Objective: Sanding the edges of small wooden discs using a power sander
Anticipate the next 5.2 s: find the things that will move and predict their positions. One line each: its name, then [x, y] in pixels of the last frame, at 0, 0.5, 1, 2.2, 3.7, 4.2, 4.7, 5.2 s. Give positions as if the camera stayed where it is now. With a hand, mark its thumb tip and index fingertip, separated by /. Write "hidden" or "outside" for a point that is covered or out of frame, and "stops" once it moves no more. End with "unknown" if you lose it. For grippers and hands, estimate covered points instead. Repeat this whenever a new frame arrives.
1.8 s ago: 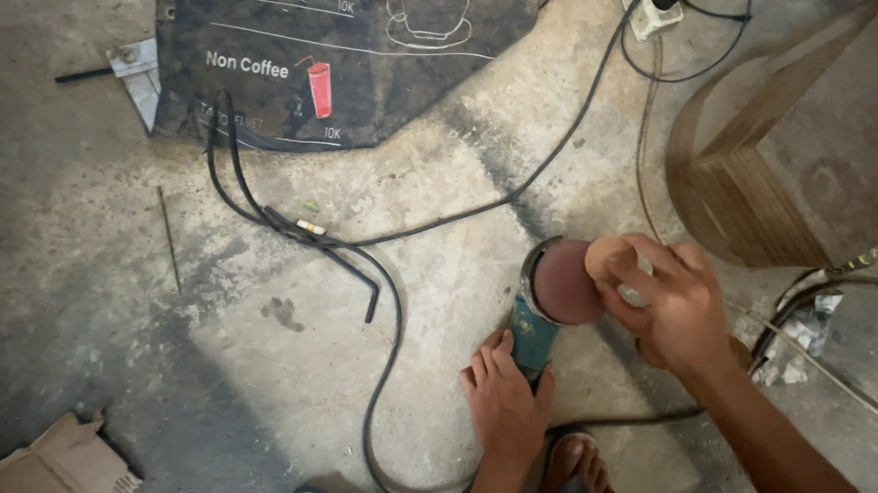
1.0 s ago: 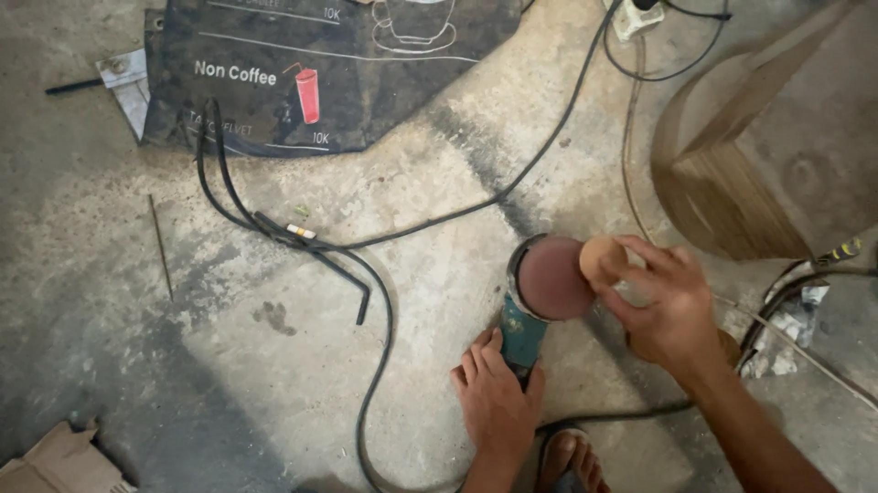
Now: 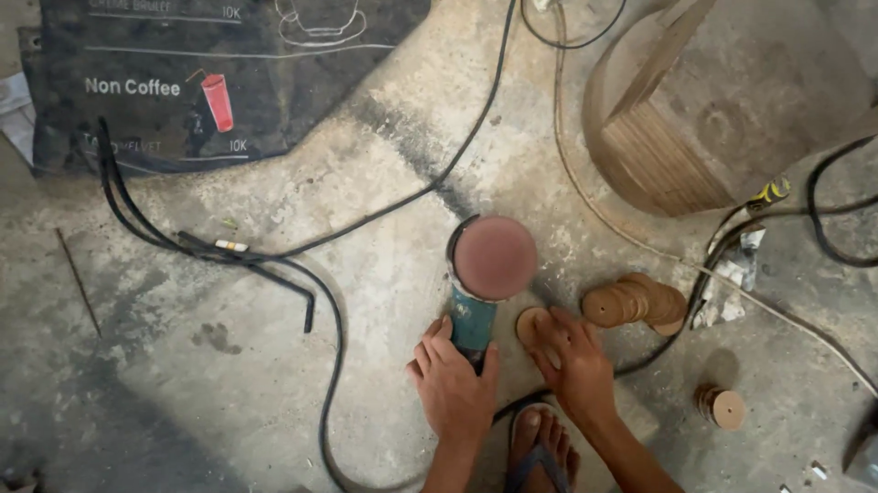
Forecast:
small wooden disc: [535, 327] [549, 316] [506, 252] [502, 247] [519, 228] [478, 241] [533, 243] [487, 247]
right hand: [537, 349]/[543, 317] [548, 341]/[555, 315] [514, 287]/[515, 254] [502, 274]/[499, 257] [518, 253]/[516, 233] [483, 271]/[479, 248] [534, 271]/[532, 248] [492, 275]/[487, 257]

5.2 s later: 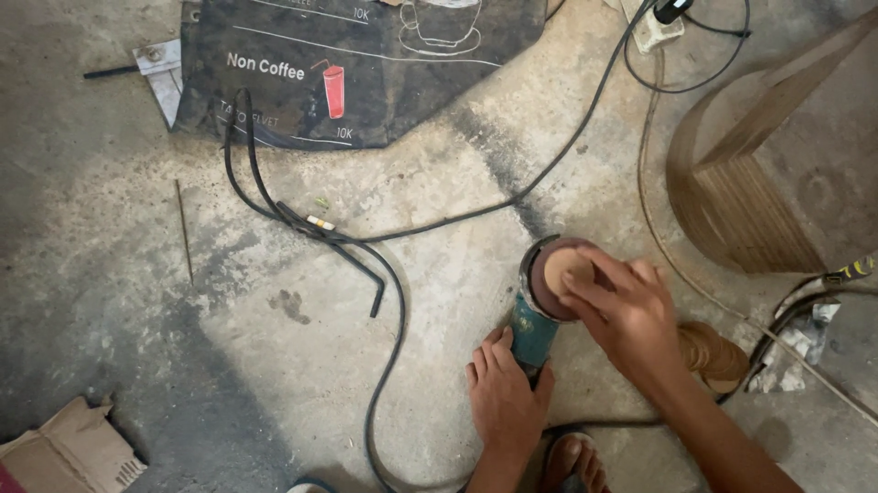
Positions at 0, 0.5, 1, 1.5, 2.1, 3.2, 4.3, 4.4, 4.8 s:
small wooden disc: [568, 273] [576, 266] [635, 293] [612, 252] [616, 272] [606, 261] [640, 261] [628, 255] [605, 255]
right hand: [568, 300]/[567, 282] [585, 301]/[581, 262] [633, 317]/[646, 279] [609, 273]/[636, 243] [620, 284]/[620, 243] [611, 270]/[625, 249] [636, 269]/[669, 232] [626, 269]/[662, 237] [607, 266]/[627, 250]

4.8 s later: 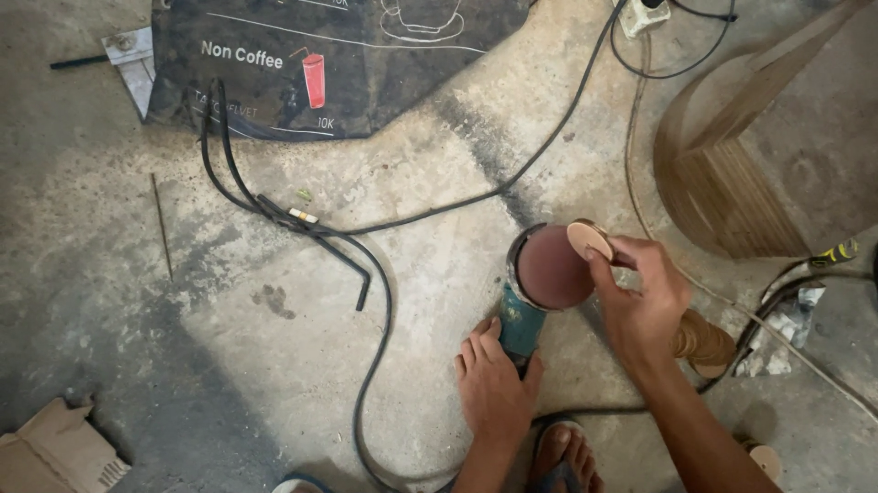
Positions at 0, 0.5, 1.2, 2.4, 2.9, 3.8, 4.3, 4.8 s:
small wooden disc: [590, 242] [595, 236] [605, 238] [598, 236] [606, 252] [609, 258] [685, 288] outside
right hand: [592, 254]/[612, 237] [599, 247]/[621, 222] [607, 253]/[635, 222] [607, 247]/[631, 223] [615, 248]/[620, 222] [620, 261]/[614, 230] [713, 311]/[723, 277] outside

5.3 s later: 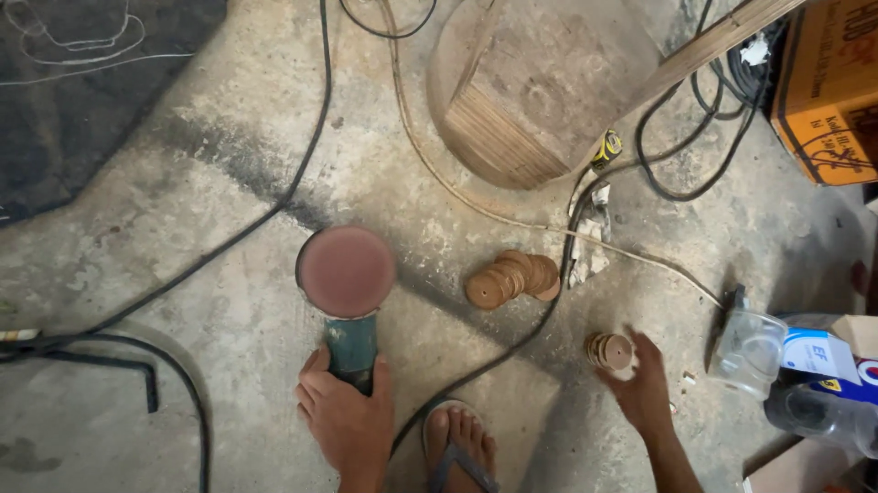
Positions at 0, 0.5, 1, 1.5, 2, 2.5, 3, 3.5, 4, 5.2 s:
small wooden disc: [483, 289] [483, 289] [483, 289] [431, 324] [425, 326] [328, 274] [317, 278] [337, 269] [343, 281] [346, 290]
right hand: [599, 368]/[625, 329] [590, 359]/[596, 330] [509, 333]/[505, 299] [439, 349]/[442, 321] [430, 346]/[436, 328] [346, 302]/[334, 273] [335, 302]/[321, 282] [349, 297]/[339, 277] [356, 306]/[349, 286] [365, 317]/[349, 290]

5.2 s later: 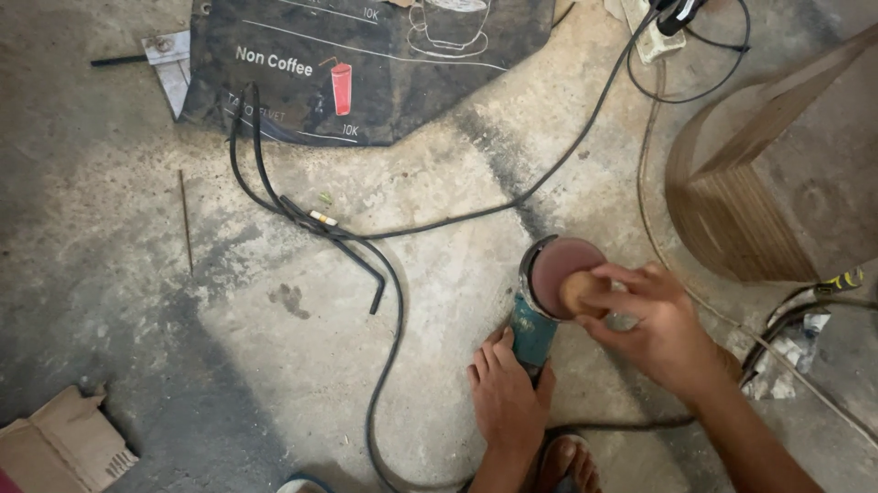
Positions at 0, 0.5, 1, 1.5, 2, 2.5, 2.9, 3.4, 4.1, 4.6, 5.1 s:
small wooden disc: [584, 294] [588, 247] [604, 276] [571, 271] [670, 311] [605, 358] [593, 349] [593, 349] [581, 275] [581, 273] [593, 273]
right hand: [584, 324]/[584, 296] [579, 271]/[584, 255] [599, 302]/[600, 282] [568, 298]/[571, 278] [700, 330]/[664, 287] [630, 355]/[628, 339] [591, 371]/[600, 353] [588, 369]/[597, 350] [577, 302]/[581, 279] [577, 298]/[581, 279] [585, 297]/[589, 277]

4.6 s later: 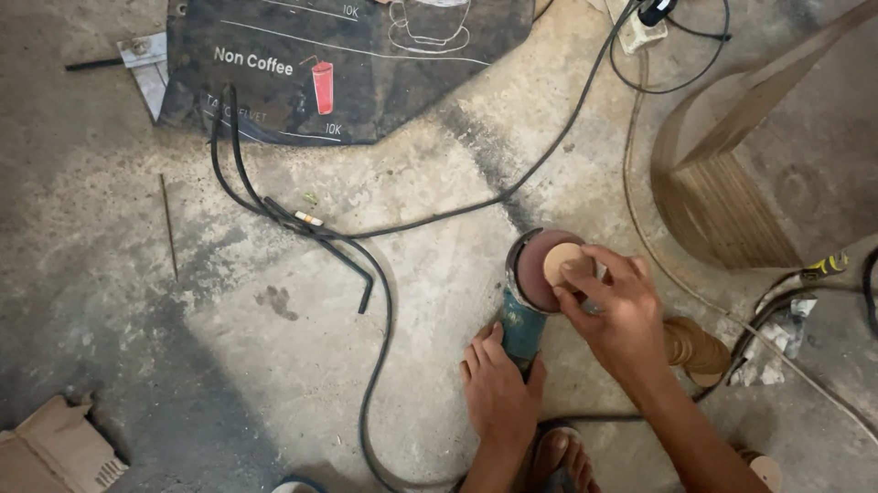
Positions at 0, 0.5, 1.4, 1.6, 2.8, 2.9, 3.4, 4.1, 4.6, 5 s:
small wooden disc: [567, 266] [578, 266] [586, 252] [571, 238] [591, 255] [586, 244] [569, 278] [642, 290] [619, 270] [613, 259]
right hand: [563, 291]/[566, 272] [571, 290]/[574, 270] [585, 276]/[585, 253] [569, 264]/[584, 228] [591, 278]/[592, 262] [582, 267]/[587, 250] [570, 303]/[569, 284] [678, 316]/[631, 265] [619, 288]/[658, 252] [609, 276]/[644, 239]

